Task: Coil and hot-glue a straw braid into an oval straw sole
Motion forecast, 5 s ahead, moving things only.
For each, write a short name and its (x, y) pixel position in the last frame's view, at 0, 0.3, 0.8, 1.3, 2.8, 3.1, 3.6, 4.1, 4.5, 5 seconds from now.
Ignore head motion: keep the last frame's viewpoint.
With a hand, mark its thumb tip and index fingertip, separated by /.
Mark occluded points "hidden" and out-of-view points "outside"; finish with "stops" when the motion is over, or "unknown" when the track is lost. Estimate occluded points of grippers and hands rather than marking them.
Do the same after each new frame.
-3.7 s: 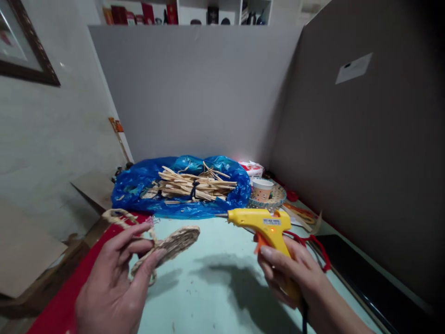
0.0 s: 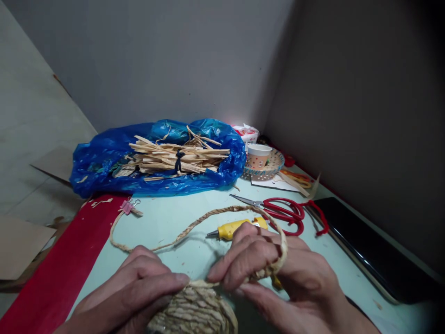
oval coiled straw sole with braid tail: (195, 314) (193, 311) (191, 308) (185, 301) (198, 323) (200, 315) (197, 320) (196, 315) (193, 325) (184, 328)
left hand: (181, 288)/(189, 257) (180, 296)/(188, 264) (171, 281)/(183, 276) (164, 270)/(170, 265) (203, 285)/(201, 271) (197, 283)/(198, 274) (201, 275)/(196, 260) (199, 279)/(196, 268) (203, 280)/(194, 270) (197, 282)/(191, 270)
right hand: (238, 286)/(222, 297) (234, 291)/(225, 303) (227, 293)/(225, 294) (218, 292)/(220, 292) (216, 294)/(216, 267) (210, 289)/(210, 272) (207, 283)/(205, 271) (201, 282)/(202, 277) (211, 272)/(206, 281) (206, 272)/(205, 289)

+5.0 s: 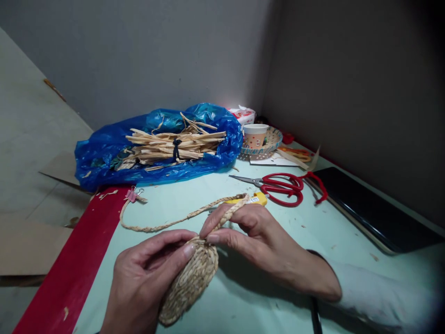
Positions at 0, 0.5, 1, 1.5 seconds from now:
oval coiled straw sole with braid tail: (189, 280) (183, 273) (196, 256) (172, 240)
left hand: (199, 246)/(194, 239) (185, 228)/(177, 229) (186, 226)/(190, 224) (167, 215)/(166, 221)
right hand: (205, 234)/(205, 248) (197, 234)/(192, 222) (194, 234)/(197, 232) (229, 189)/(241, 218)

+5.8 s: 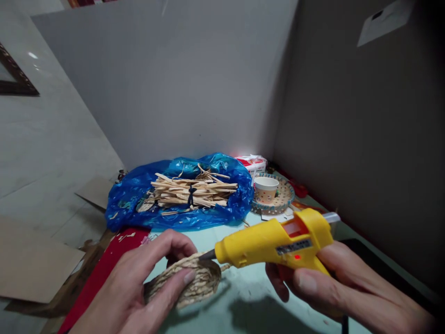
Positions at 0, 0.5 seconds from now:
oval coiled straw sole with braid tail: (186, 282) (193, 288)

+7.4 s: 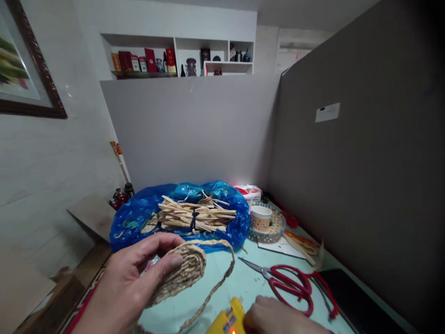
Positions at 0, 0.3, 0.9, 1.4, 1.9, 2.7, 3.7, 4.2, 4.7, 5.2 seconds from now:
oval coiled straw sole with braid tail: (177, 272) (194, 292) (214, 303) (218, 299) (216, 296) (216, 293) (214, 287) (218, 281) (228, 296) (237, 314)
left hand: (186, 251)/(184, 251) (200, 269)/(200, 270) (211, 289)/(210, 274) (217, 286)/(224, 272) (215, 285)/(220, 271) (215, 279)/(221, 268) (216, 272)/(219, 264) (222, 263)/(221, 249) (225, 267)/(221, 249) (207, 249)/(208, 238)

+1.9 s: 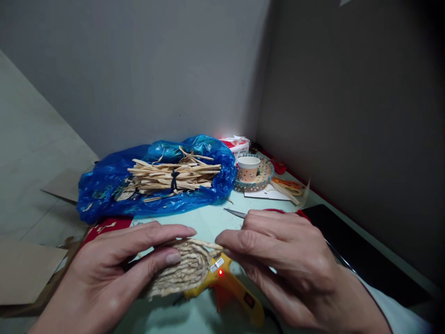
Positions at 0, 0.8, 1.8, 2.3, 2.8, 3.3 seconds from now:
oval coiled straw sole with braid tail: (178, 269) (178, 266) (178, 256) (187, 246) (203, 255) (215, 268)
left hand: (181, 253)/(188, 237) (180, 247)/(188, 233) (183, 238)/(187, 228) (192, 226)/(194, 209) (199, 227)/(195, 209) (170, 213)/(172, 199)
right hand: (244, 248)/(221, 253) (244, 250)/(220, 255) (232, 246)/(212, 250) (225, 228)/(208, 225) (217, 226)/(206, 222) (220, 231)/(215, 235)

